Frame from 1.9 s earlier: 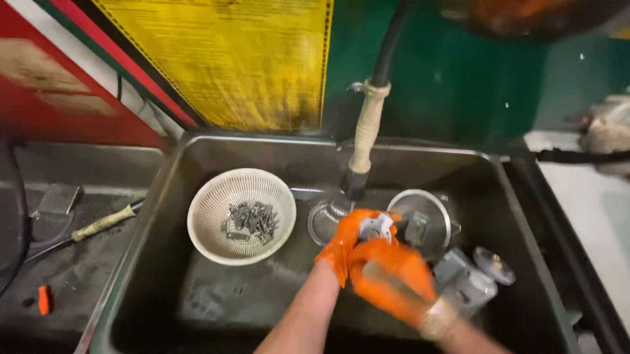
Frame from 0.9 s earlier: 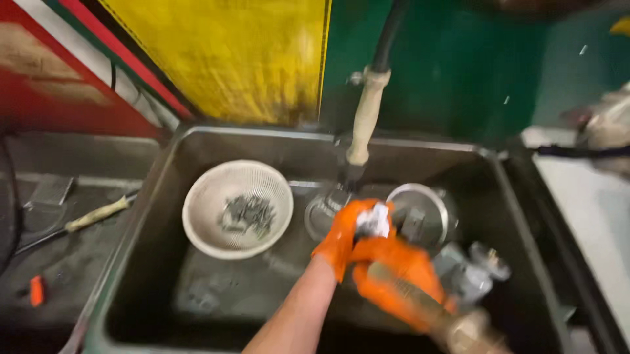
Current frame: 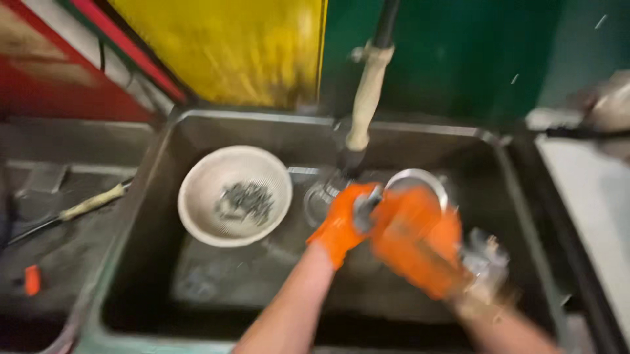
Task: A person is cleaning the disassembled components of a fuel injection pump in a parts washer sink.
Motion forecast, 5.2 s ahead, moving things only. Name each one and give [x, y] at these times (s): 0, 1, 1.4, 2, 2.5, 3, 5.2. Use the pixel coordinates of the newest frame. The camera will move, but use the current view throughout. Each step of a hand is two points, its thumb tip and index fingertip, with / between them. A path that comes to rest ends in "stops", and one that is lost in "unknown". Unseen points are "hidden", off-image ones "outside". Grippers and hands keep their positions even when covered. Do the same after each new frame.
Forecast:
loose cleaning brush with ribbed beige handle: [433, 261] [512, 258] [493, 240] [459, 259] [493, 220] [494, 224] [494, 255]
silver metal pump cover: [366, 209] [373, 206] [372, 203] [370, 194] [383, 209] [384, 205] [371, 212]
left hand: [385, 202]/[389, 189] [374, 181]/[386, 180] [364, 166]/[385, 189] [360, 174]/[388, 175] [373, 182]/[395, 185] [371, 181]/[390, 184] [360, 178]/[387, 195]
right hand: [398, 209]/[402, 214] [435, 237]/[436, 221] [417, 221]/[415, 204] [392, 208]/[385, 204] [399, 218]/[416, 214] [418, 207]/[415, 196] [403, 217]/[401, 210]

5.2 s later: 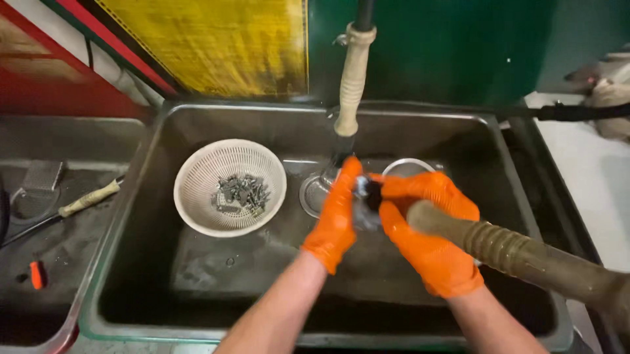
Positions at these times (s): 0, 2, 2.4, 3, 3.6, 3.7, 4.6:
loose cleaning brush with ribbed beige handle: [487, 243] [457, 271] [422, 227] [374, 258] [364, 247] stops
silver metal pump cover: [365, 202] [339, 190] [346, 178] [342, 173] [346, 183] stops
left hand: [353, 168]/[381, 184] [313, 161]/[339, 164] [323, 159]/[353, 163] [326, 153]/[351, 146] [332, 146]/[345, 159] [337, 148]/[352, 157] [329, 168]/[334, 171]
right hand: [394, 206]/[391, 199] [409, 204]/[418, 221] [403, 248]/[409, 258] [404, 284]/[404, 276] [357, 185]/[358, 176] [357, 183]/[358, 174] [365, 185]/[362, 175]

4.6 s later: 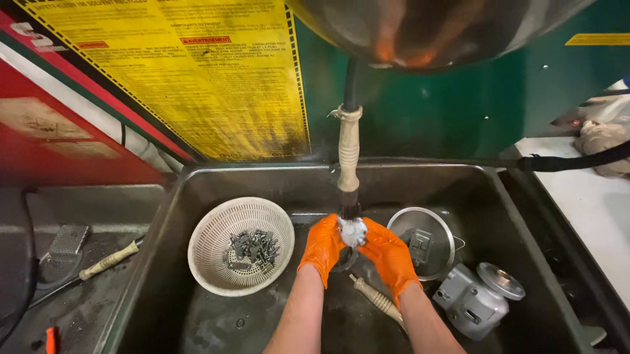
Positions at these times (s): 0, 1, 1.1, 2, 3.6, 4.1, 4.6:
loose cleaning brush with ribbed beige handle: [380, 300] [380, 300] [380, 300] [380, 300] hidden hidden [369, 242]
silver metal pump cover: [351, 231] [349, 234] [354, 230] [357, 232] hidden hidden [418, 246]
left hand: [335, 218]/[341, 219] [342, 212]/[359, 219] [333, 208]/[362, 213] [345, 214]/[344, 212] unknown
right hand: [370, 233]/[366, 223] [352, 238]/[349, 237] [349, 239]/[342, 233] [369, 220]/[361, 224] unknown

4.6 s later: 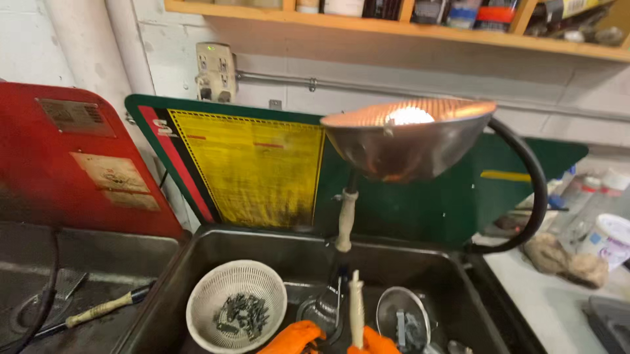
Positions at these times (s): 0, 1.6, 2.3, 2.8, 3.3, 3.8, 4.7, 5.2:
loose cleaning brush with ribbed beige handle: [356, 317] [392, 351] outside outside outside outside outside outside
small forked metal pump part: [315, 347] outside [323, 335] [323, 322] [323, 326] [323, 322] [323, 334] [328, 327]
left hand: outside/[326, 339] [329, 328]/[336, 347] [325, 317]/[331, 322] [316, 302]/[334, 311] [326, 309]/[340, 310] [322, 307]/[334, 313] [325, 312]/[345, 322] [330, 310]/[345, 315]
right hand: [353, 345]/[352, 343] [342, 342]/[340, 345] [340, 332]/[335, 330] [346, 334]/[340, 327] [337, 337]/[332, 325] [334, 337]/[328, 331] [349, 346]/[341, 336] [351, 334]/[345, 330]

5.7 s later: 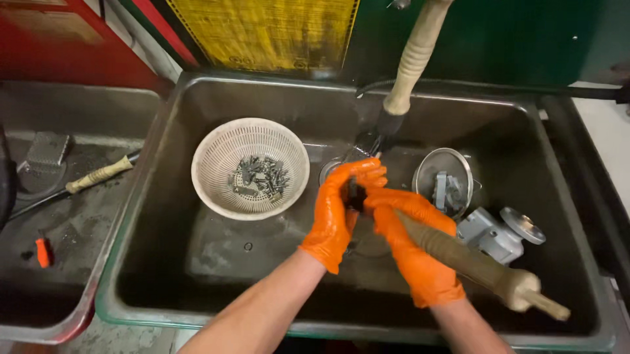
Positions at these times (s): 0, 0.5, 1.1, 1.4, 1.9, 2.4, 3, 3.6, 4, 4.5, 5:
loose cleaning brush with ribbed beige handle: [453, 254] [474, 280] [490, 267] [486, 253] [486, 279] [422, 278] [481, 288] [525, 284] [504, 293] [543, 300] [539, 286]
small forked metal pump part: [351, 194] [367, 194] [357, 203] [365, 217] [371, 236] [372, 237] [374, 238] [387, 233] [390, 235] [391, 223] [391, 230]
left hand: [359, 173]/[375, 163] [350, 157]/[380, 165] [357, 159]/[403, 175] [357, 170]/[401, 204] [374, 174]/[409, 216] [378, 184]/[409, 199] [383, 193]/[409, 215] [392, 205]/[417, 209] [408, 212]/[424, 218] [389, 219]/[423, 201] [393, 191]/[421, 217]
right hand: [378, 214]/[369, 206] [414, 208]/[403, 198] [405, 218]/[395, 215] [397, 228]/[385, 229] [418, 243]/[408, 215] [391, 231]/[387, 213] [410, 243]/[395, 229] [433, 239]/[427, 248] [412, 260]/[402, 263] [453, 250]/[438, 243] [432, 233]/[424, 233]

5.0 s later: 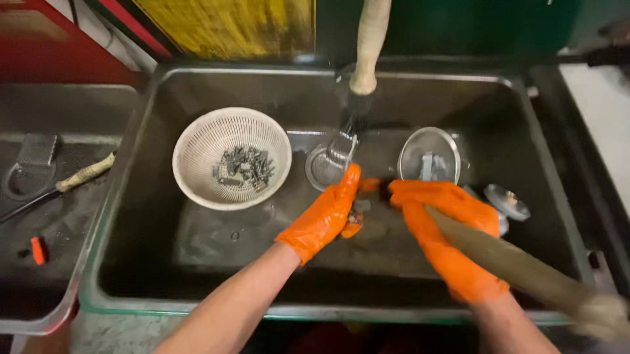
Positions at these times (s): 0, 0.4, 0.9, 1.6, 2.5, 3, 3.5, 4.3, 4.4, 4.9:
loose cleaning brush with ribbed beige handle: [497, 258] [481, 258] [448, 241] [508, 248] [483, 302] [510, 258] [429, 244] [382, 246] stops
small forked metal pump part: [357, 210] [358, 193] [378, 210] [362, 188] [366, 217] [367, 196] [368, 220] [352, 141] [351, 140] [355, 145]
left hand: [352, 170]/[391, 196] [353, 164]/[390, 164] [405, 241]/[392, 157] [380, 205]/[362, 199] [387, 229]/[373, 217] [388, 230]/[369, 215] [389, 229]/[365, 208] [367, 151]/[361, 132] [366, 148]/[361, 129] [356, 157]/[358, 131]
right hand: [395, 211]/[386, 211] [408, 214]/[403, 199] [387, 220]/[378, 209] [437, 207]/[424, 192] [421, 214]/[404, 214] [420, 207]/[423, 221] [386, 211]/[392, 206] [380, 171]/[381, 163] [369, 148]/[369, 142] [366, 146]/[363, 145]

